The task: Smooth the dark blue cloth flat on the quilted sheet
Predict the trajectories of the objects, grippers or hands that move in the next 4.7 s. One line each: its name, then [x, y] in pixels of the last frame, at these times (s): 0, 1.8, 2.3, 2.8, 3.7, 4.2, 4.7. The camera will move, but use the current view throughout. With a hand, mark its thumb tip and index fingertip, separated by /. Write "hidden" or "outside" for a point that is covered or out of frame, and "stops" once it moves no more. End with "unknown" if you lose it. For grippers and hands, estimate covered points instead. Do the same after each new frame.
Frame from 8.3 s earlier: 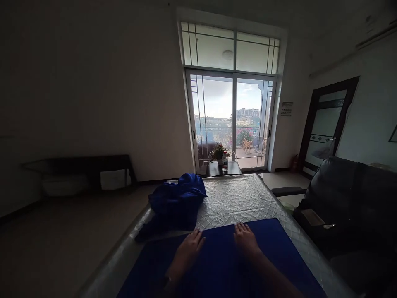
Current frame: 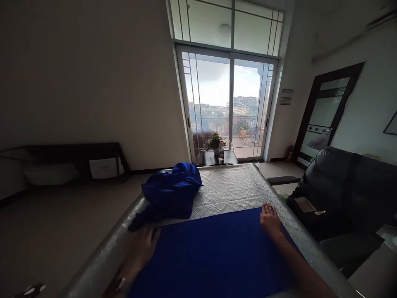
flat dark blue cloth: [214, 253] [214, 249] [216, 241] [212, 248] [211, 248] [215, 246] [213, 250]
left hand: [165, 228]/[159, 222] [203, 234]/[207, 225] unknown
right hand: [257, 214]/[256, 206] [224, 228]/[224, 216] [267, 215]/[267, 207] [267, 214]/[266, 206] [215, 231]/[214, 218] [269, 214]/[266, 207] [245, 220]/[243, 211]

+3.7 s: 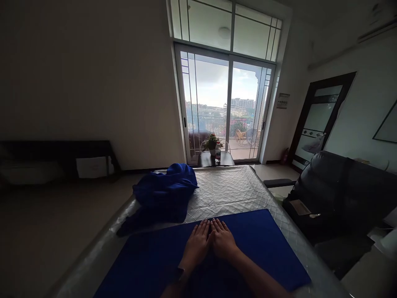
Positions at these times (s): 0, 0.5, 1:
left hand: [213, 235]/[212, 223] [145, 245]/[141, 234] unknown
right hand: [210, 236]/[209, 223] [266, 218]/[263, 211] [242, 225]/[239, 215]

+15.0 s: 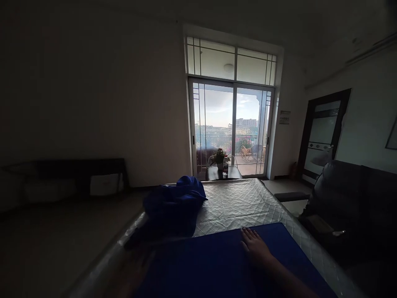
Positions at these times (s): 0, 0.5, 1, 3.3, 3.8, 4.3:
flat dark blue cloth: [222, 265] [221, 270] [221, 271] [218, 266] [220, 272] [221, 277]
right hand: [241, 242]/[239, 229] [274, 232]/[274, 222] [275, 232]/[274, 223] [275, 233]/[275, 222] [275, 234]/[275, 223] [231, 253]/[228, 237]

